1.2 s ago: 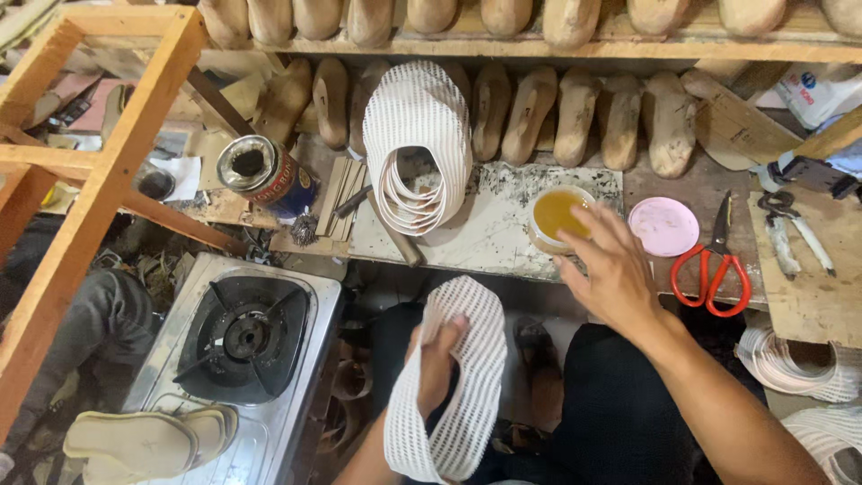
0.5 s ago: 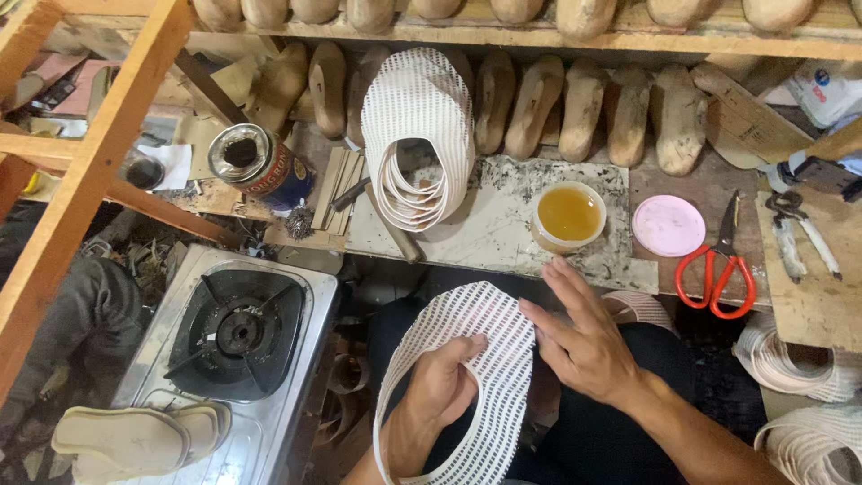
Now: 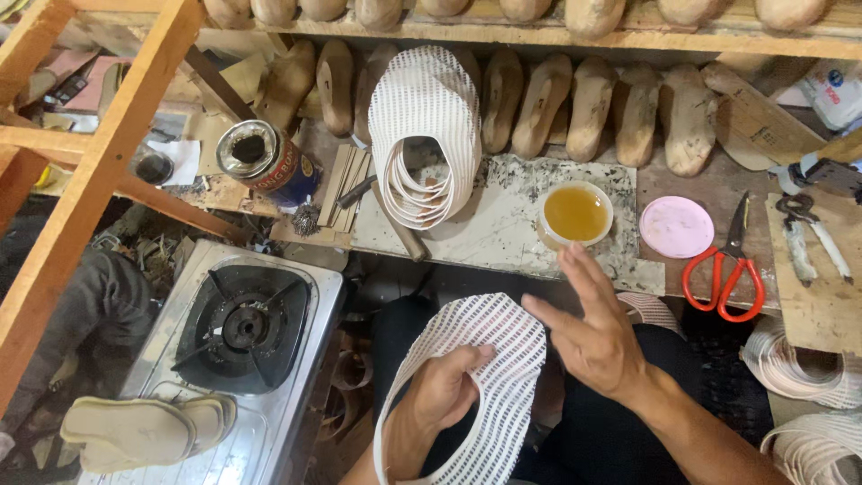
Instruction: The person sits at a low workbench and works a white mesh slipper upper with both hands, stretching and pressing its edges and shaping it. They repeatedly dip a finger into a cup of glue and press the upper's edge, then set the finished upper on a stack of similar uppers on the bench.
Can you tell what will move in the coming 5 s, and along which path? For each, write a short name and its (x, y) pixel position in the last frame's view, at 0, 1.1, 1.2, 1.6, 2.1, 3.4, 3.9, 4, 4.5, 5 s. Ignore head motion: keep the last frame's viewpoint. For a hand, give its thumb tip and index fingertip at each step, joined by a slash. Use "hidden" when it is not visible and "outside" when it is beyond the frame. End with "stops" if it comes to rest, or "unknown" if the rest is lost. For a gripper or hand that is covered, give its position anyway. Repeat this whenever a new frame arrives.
white mesh slipper upper: (509, 370) (503, 373) (494, 368) (488, 348) (514, 365) hidden hidden hidden (475, 332) (514, 332)
left hand: (486, 350)/(507, 329) (492, 330)/(504, 334) (483, 325)/(498, 328) (465, 317)/(480, 307) (494, 340)/(518, 327) unknown
right hand: (552, 314)/(522, 299) (535, 324)/(532, 277) (546, 269)/(554, 237) (564, 259)/(577, 255) (536, 329)/(518, 297) unknown

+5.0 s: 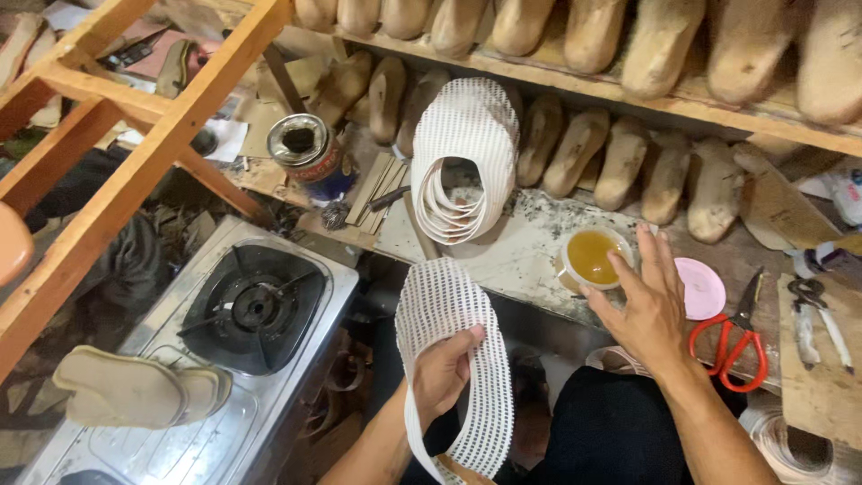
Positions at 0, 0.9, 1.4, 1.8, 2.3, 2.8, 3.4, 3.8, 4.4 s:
white mesh slipper upper: (485, 353) (507, 380) (501, 377) (488, 359) (469, 367) (482, 370) (491, 378) (490, 364) (465, 331)
left hand: (477, 333)/(486, 333) (510, 354)/(521, 342) (501, 348)/(511, 341) (485, 325)/(495, 320) (475, 346)/(484, 352) (486, 341)/(498, 349) (500, 349)/(508, 353) (495, 331)/(507, 339) (474, 347)/(489, 355)
right hand: (587, 294)/(607, 259) (539, 353)/(517, 324) (552, 365)/(523, 343) (543, 375)/(527, 350) (566, 295)/(581, 259) (547, 357)/(544, 331) (554, 372)/(529, 349) (521, 392)/(525, 348) (578, 290)/(592, 262)

